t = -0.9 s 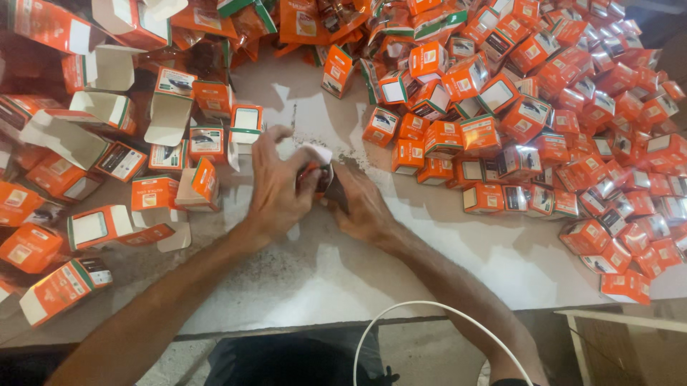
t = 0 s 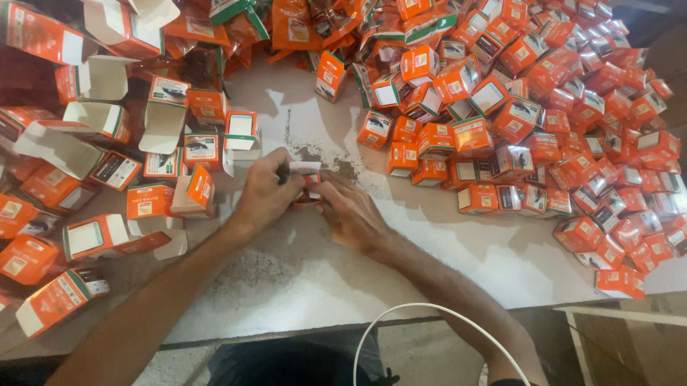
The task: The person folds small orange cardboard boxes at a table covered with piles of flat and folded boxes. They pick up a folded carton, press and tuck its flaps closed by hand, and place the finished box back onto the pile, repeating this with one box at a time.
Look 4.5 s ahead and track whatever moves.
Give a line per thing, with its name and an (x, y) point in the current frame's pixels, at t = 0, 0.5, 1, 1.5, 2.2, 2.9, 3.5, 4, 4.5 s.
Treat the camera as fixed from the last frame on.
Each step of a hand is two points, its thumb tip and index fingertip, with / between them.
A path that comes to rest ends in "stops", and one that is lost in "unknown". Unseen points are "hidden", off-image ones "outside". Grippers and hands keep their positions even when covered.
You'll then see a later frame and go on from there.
small orange carton: (307, 184) (313, 184) (315, 176) (380, 125) stops
small orange carton: (240, 130) (240, 130) (240, 130) (323, 167) (316, 179) (315, 175) (313, 181) (309, 182) (312, 192)
orange plastic packet: hidden hidden hidden hidden (295, 89) (318, 183) (306, 180) (304, 185) hidden
left hand: (302, 178)/(295, 174) (306, 197)/(306, 184) (298, 208)/(294, 186) (320, 158)/(327, 138) (298, 107)/(296, 84) (311, 204)/(321, 186) (313, 183)/(305, 160) (298, 191)/(315, 176) (299, 199)/(317, 180)
right hand: (323, 210)/(313, 188) (324, 206)/(325, 173) (325, 190)/(315, 155) (323, 192)/(327, 156) (314, 201)/(326, 167) (323, 209)/(320, 179) (316, 211)/(314, 176) (319, 210)/(313, 182) (314, 207)/(327, 181)

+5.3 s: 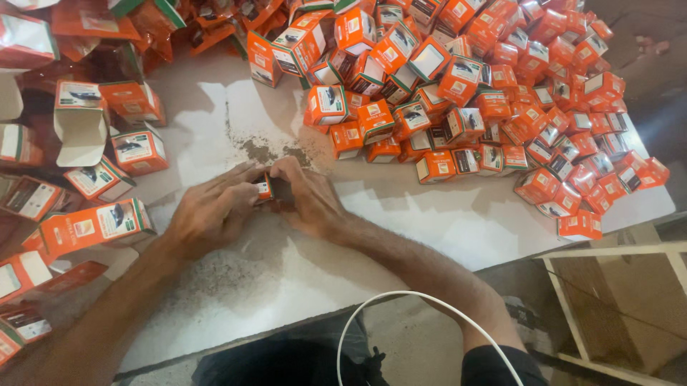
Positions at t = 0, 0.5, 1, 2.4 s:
small orange carton: (266, 189) (266, 185) (244, 74) (244, 74)
left hand: (253, 197)/(250, 192) (254, 196)/(260, 182) (261, 167)/(251, 136) (238, 115)/(228, 83)

